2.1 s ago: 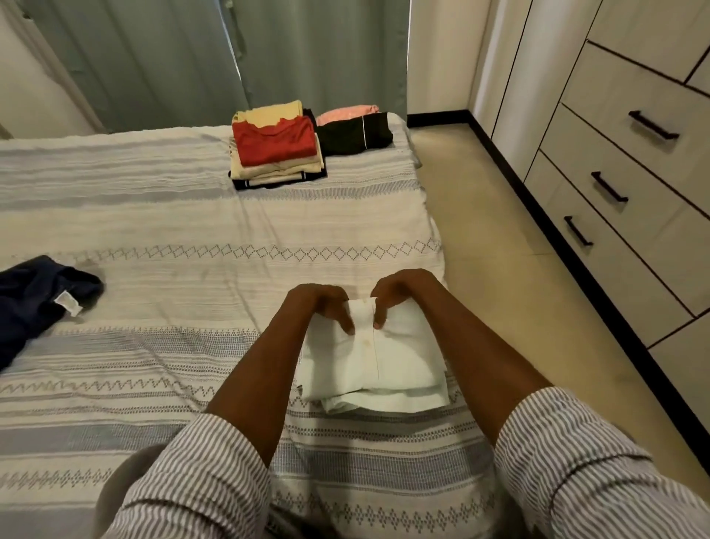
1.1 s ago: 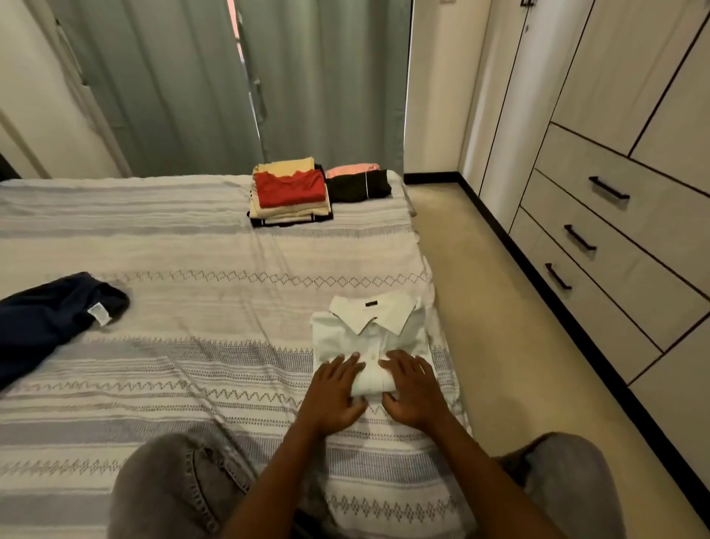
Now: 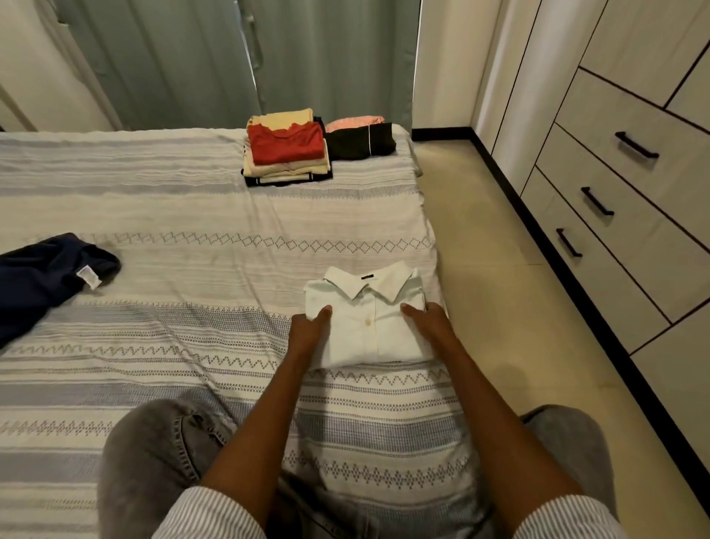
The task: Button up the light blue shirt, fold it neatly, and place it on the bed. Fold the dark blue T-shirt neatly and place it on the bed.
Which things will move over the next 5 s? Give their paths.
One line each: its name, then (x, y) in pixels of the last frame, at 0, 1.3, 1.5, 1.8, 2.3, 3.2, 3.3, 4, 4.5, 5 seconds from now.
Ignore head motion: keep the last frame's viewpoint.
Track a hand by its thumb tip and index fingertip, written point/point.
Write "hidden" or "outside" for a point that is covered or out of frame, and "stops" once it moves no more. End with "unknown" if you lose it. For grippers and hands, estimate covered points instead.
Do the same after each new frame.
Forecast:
light blue collared shirt: (368, 320) (365, 165) (362, 176) (343, 168) stops
dark blue T-shirt: (40, 280) (40, 280) (40, 280) (40, 280) (40, 280) (40, 280) (40, 280) outside (75, 309) (273, 316)
left hand: (329, 309)/(316, 318) (340, 140)/(334, 133) (345, 165)/(339, 160) (346, 168)/(339, 163) (354, 209)/(345, 200) (162, 312)/(148, 294) (131, 312)/(109, 290) (97, 289)/(91, 290) (204, 297)/(206, 296) (365, 273)/(384, 279)
right hand: (400, 304)/(414, 308) (388, 147)/(393, 140) (384, 161)/(390, 160) (384, 159)/(395, 150) (367, 204)/(381, 192) (209, 332)/(215, 307) (180, 333)/(189, 309) (145, 319)/(147, 299) (225, 277)/(225, 293) (398, 245)/(392, 241)

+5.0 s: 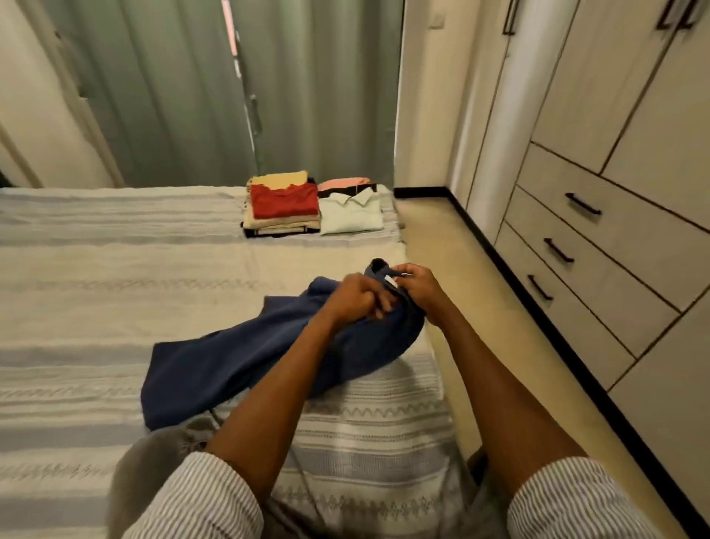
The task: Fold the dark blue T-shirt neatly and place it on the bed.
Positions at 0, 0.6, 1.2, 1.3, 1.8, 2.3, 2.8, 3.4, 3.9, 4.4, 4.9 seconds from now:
dark blue T-shirt: (283, 345) (438, 312) (369, 253) (365, 239) (351, 218) (363, 205) (365, 228) (345, 106) (340, 299) (343, 372) (344, 350)
left hand: (364, 306)/(381, 311) (389, 205)/(388, 207) (306, 88)/(282, 118) (293, 68)/(274, 108) (250, 75)/(245, 81) (238, 69)/(232, 81) (241, 98)/(248, 102) (244, 83)/(241, 70) (264, 356)/(262, 360) (260, 421)/(251, 436) (238, 398)/(225, 390)
right hand: (392, 282)/(387, 278) (456, 240)/(460, 241) (447, 98)/(429, 125) (425, 128)/(419, 142) (461, 34)/(460, 44) (454, 28)/(462, 78) (441, 70)/(439, 70) (427, 64)/(424, 66) (407, 338)/(406, 334) (406, 394)/(443, 421) (324, 396)/(329, 396)

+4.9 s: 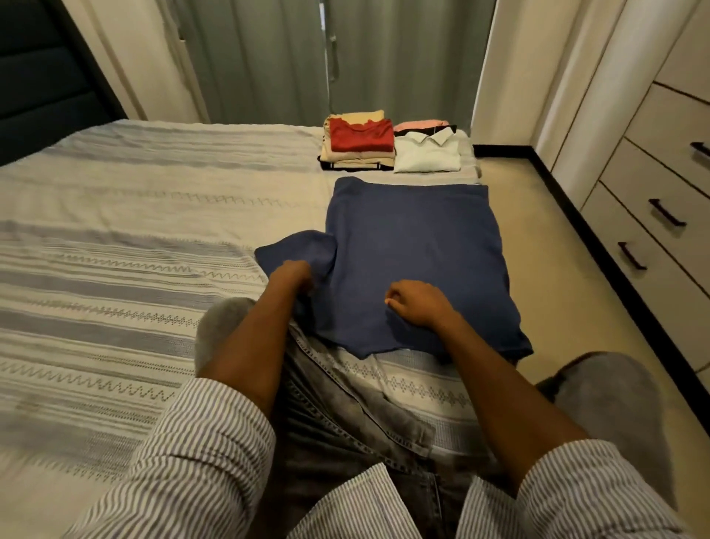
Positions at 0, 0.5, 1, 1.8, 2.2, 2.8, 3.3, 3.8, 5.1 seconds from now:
dark blue T-shirt: (413, 256) (414, 257) (404, 243) (399, 246) (389, 234) (396, 242) (400, 230) (429, 260) (436, 260)
left hand: (311, 291)/(299, 286) (281, 261)/(257, 273) (248, 248)/(243, 259) (235, 240)/(245, 247) (229, 246)/(219, 270) (247, 271)/(240, 293) (290, 246)/(294, 244) (404, 307)/(397, 323) (384, 256)/(375, 268)
right hand: (388, 299)/(391, 302) (317, 240)/(315, 232) (295, 226)/(291, 224) (263, 242)/(270, 240) (271, 222)/(264, 219) (280, 240)/(282, 245) (304, 219)/(312, 227) (402, 253)/(400, 259) (400, 239)/(395, 240)

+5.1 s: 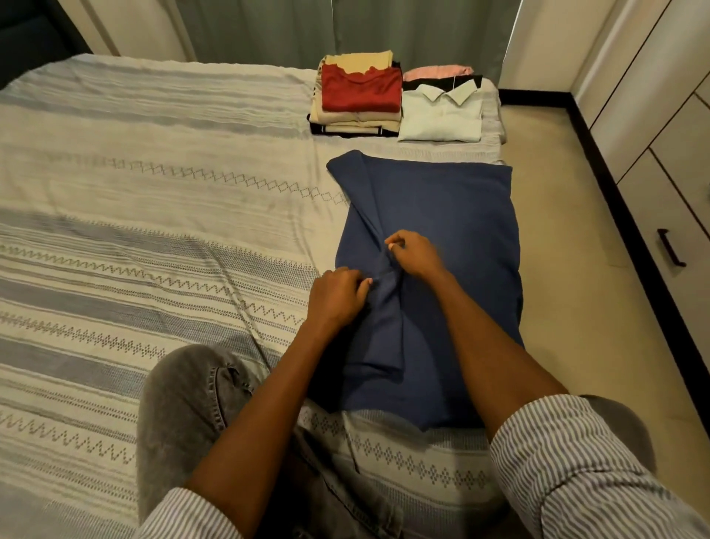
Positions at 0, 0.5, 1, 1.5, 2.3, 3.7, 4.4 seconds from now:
dark blue T-shirt: (433, 283) (431, 245) (429, 220) (426, 246) (430, 283) (447, 291) (404, 288)
left hand: (368, 279)/(357, 291) (382, 204)/(369, 215) (380, 191)/(376, 183) (402, 216)/(390, 217) (433, 243)/(425, 250) (520, 250)/(483, 248) (426, 285)/(410, 265)
right hand: (393, 245)/(387, 245) (349, 186)/(355, 185) (366, 144)/(368, 151) (401, 172)/(407, 183) (481, 239)/(484, 235) (474, 316)/(471, 340) (385, 361)/(400, 388)

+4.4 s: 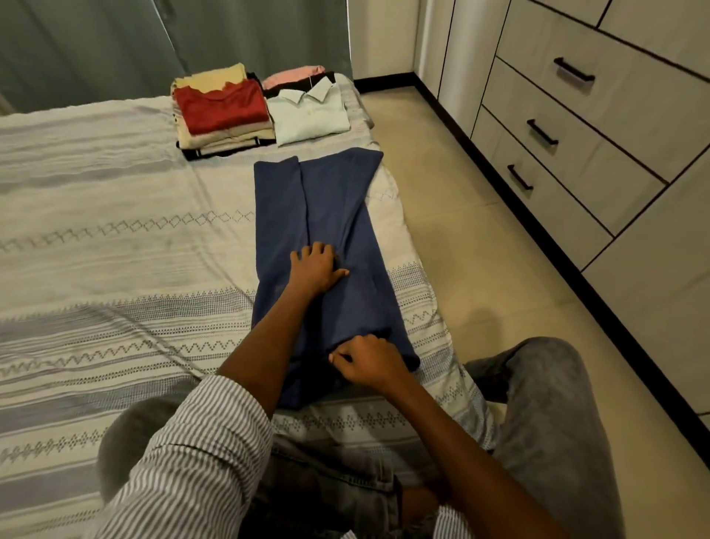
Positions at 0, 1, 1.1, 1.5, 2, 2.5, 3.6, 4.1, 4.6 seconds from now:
dark blue T-shirt: (327, 278) (334, 269) (333, 263) (323, 242) (322, 241) (321, 262) (324, 279) (322, 270) (322, 270)
left hand: (347, 269)/(327, 256) (356, 214)/(348, 207) (361, 204)/(350, 199) (357, 186)/(352, 193) (309, 189)/(312, 184) (300, 267)/(291, 253) (327, 260)/(316, 259) (336, 309)/(332, 278) (339, 361)/(335, 323)
right hand: (333, 348)/(354, 366) (386, 189)/(380, 195) (385, 178)/(381, 185) (370, 156)/(371, 158) (330, 185)/(329, 190) (341, 244)/(349, 224) (361, 273)/(369, 258) (364, 300)/(363, 276) (381, 324)/(376, 299)

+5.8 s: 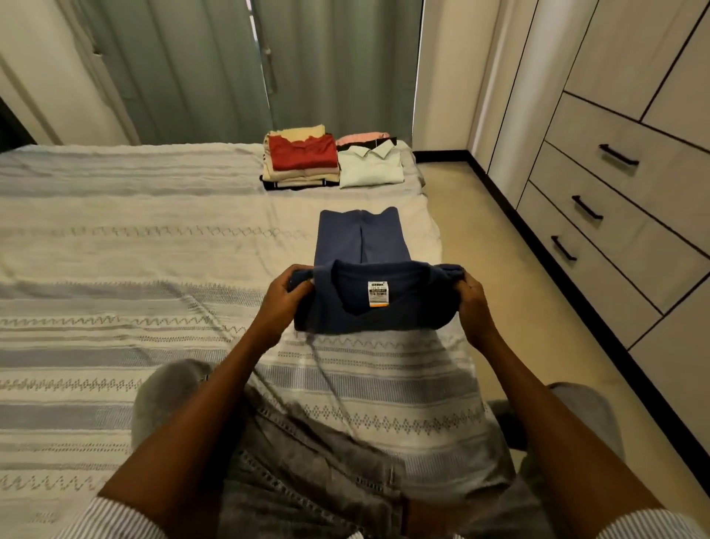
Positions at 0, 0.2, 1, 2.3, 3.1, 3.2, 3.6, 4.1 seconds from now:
dark blue T-shirt: (368, 283) (371, 278) (363, 256) (362, 230) (383, 244) (383, 263) (374, 277) (375, 311)
left hand: (313, 280)/(321, 276) (312, 240)/(321, 239) (324, 196)/(318, 206) (327, 261)/(323, 252) (302, 131)/(309, 146) (308, 153)/(312, 166) (311, 201)/(320, 214) (343, 305)/(336, 320)
right hand: (452, 280)/(435, 271) (439, 242)/(426, 234) (400, 198)/(399, 198) (406, 263)/(402, 242) (437, 125)/(438, 124) (429, 152)/(428, 153) (420, 206)/(423, 212) (421, 288)/(429, 301)

